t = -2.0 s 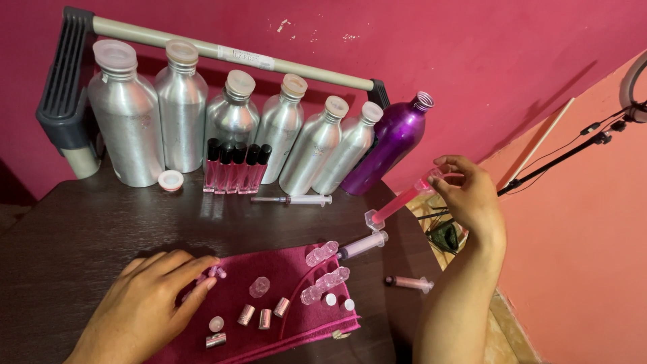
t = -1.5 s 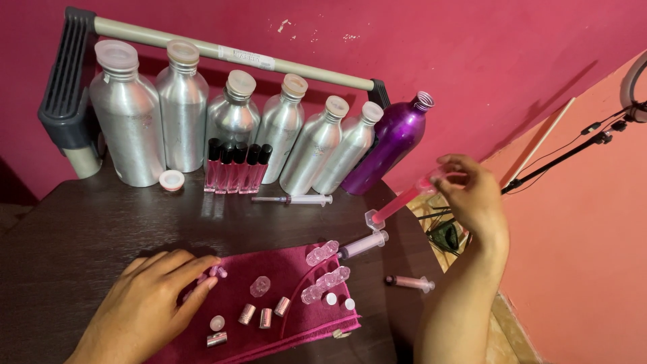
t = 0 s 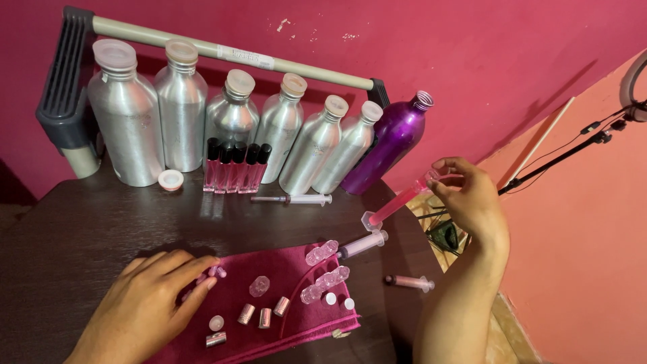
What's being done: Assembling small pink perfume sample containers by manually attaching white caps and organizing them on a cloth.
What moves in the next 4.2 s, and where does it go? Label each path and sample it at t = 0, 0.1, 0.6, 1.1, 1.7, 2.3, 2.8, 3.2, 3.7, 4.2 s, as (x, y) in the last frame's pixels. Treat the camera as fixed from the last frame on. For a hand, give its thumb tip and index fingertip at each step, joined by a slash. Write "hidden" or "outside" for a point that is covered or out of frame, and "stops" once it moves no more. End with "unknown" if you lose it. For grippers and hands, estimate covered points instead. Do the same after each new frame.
small clear glass perfume bottle: (435, 176) (435, 175) (439, 173) (438, 172) (437, 171) (447, 154) (454, 117) (470, 116) (423, 147) (421, 184)
right hand: (431, 182)/(431, 172) (429, 180)/(429, 171) (431, 175)/(435, 167) (434, 175)/(436, 164) (435, 179)/(433, 168) (463, 154)/(468, 145) (464, 123)/(468, 112) (469, 131)/(464, 127) (428, 154)/(423, 131) (430, 189)/(423, 157)

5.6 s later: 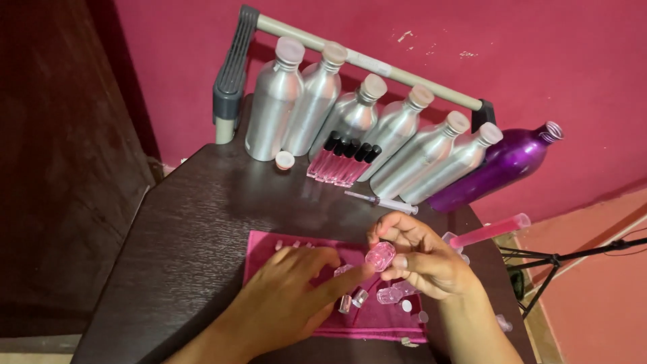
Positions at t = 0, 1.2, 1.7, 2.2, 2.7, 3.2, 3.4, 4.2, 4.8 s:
small clear glass perfume bottle: (380, 256) (549, 236) (544, 232) (543, 228) (542, 228) (544, 226) (545, 225) (551, 220) (549, 219)
left hand: (329, 295)/(369, 268) (323, 271)/(314, 264) (321, 270)/(320, 252) (316, 265)/(321, 248) (316, 265)/(324, 249) stops
right hand: (391, 262)/(381, 233) (555, 247)/(568, 241) (550, 240)/(565, 236) (550, 238)/(568, 233) (550, 236)/(566, 232) (553, 237)/(567, 233) (556, 236)/(570, 233) (563, 227)/(572, 218) (561, 225)/(570, 219)

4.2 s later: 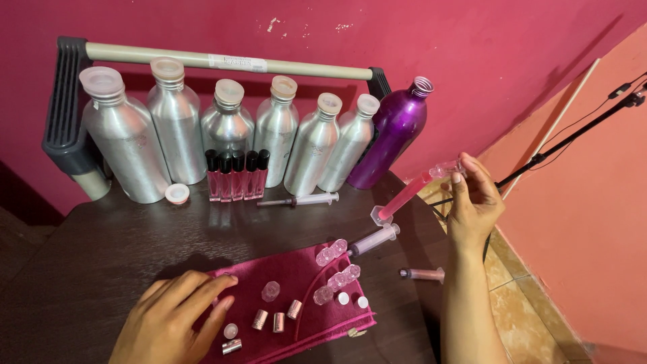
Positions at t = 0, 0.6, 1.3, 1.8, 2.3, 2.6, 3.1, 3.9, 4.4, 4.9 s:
small clear glass perfume bottle: (446, 169) (444, 169) (444, 168) (443, 170) (468, 197) (409, 229) (297, 268) (291, 283) stops
small clear glass perfume bottle: (323, 294) (323, 294) (323, 294) (323, 294) (323, 294) (323, 294) (323, 294) (327, 294) (309, 270) (309, 272)
left hand: (226, 298)/(233, 280) (226, 298)/(233, 280) (225, 299)/(233, 279) (225, 299)/(233, 279) (228, 300)/(231, 276) (216, 297)/(220, 270) (228, 300)/(226, 275) (257, 311)/(257, 289) (262, 318)/(263, 296) (258, 312)/(256, 288)
right hand: (457, 172)/(462, 162) (455, 171)/(462, 163) (454, 173)/(462, 164) (452, 177)/(461, 171) (469, 214)/(468, 183) (409, 242)/(416, 216) (305, 279)/(294, 258) (339, 308)/(328, 285) (320, 281)/(312, 265) (339, 264)/(334, 250)

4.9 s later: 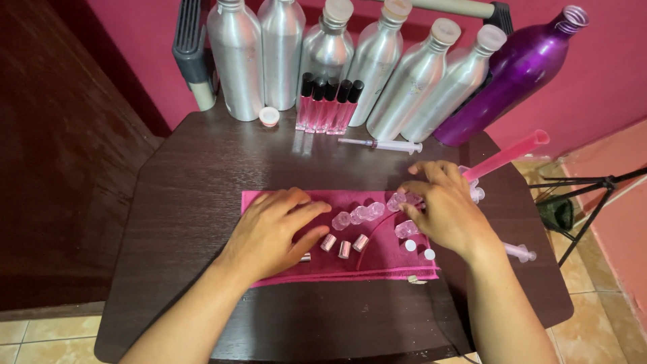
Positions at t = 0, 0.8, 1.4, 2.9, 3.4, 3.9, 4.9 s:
small clear glass perfume bottle: (397, 200) (326, 222) (319, 217) stops
small clear glass perfume bottle: (412, 198) (412, 198) (408, 198) hidden hidden (385, 204) (385, 204)
small clear glass perfume bottle: (406, 230) (406, 230) (406, 230) (339, 203) (331, 200) stops
small clear glass perfume bottle: (341, 220) (341, 220) (341, 220) (341, 227) (338, 240) (338, 234) (338, 224)
left hand: (326, 228)/(327, 208) (307, 207)/(308, 192) (321, 231)/(321, 207) (321, 228)/(321, 211) (316, 227)/(320, 208) (317, 227)/(320, 201) (319, 226)/(319, 202)
right hand: (406, 210)/(403, 195) (330, 233)/(329, 214) (414, 208)/(404, 192) (347, 209)/(340, 196) (346, 212)/(337, 192) (325, 264)/(324, 239) (421, 233)/(421, 196)

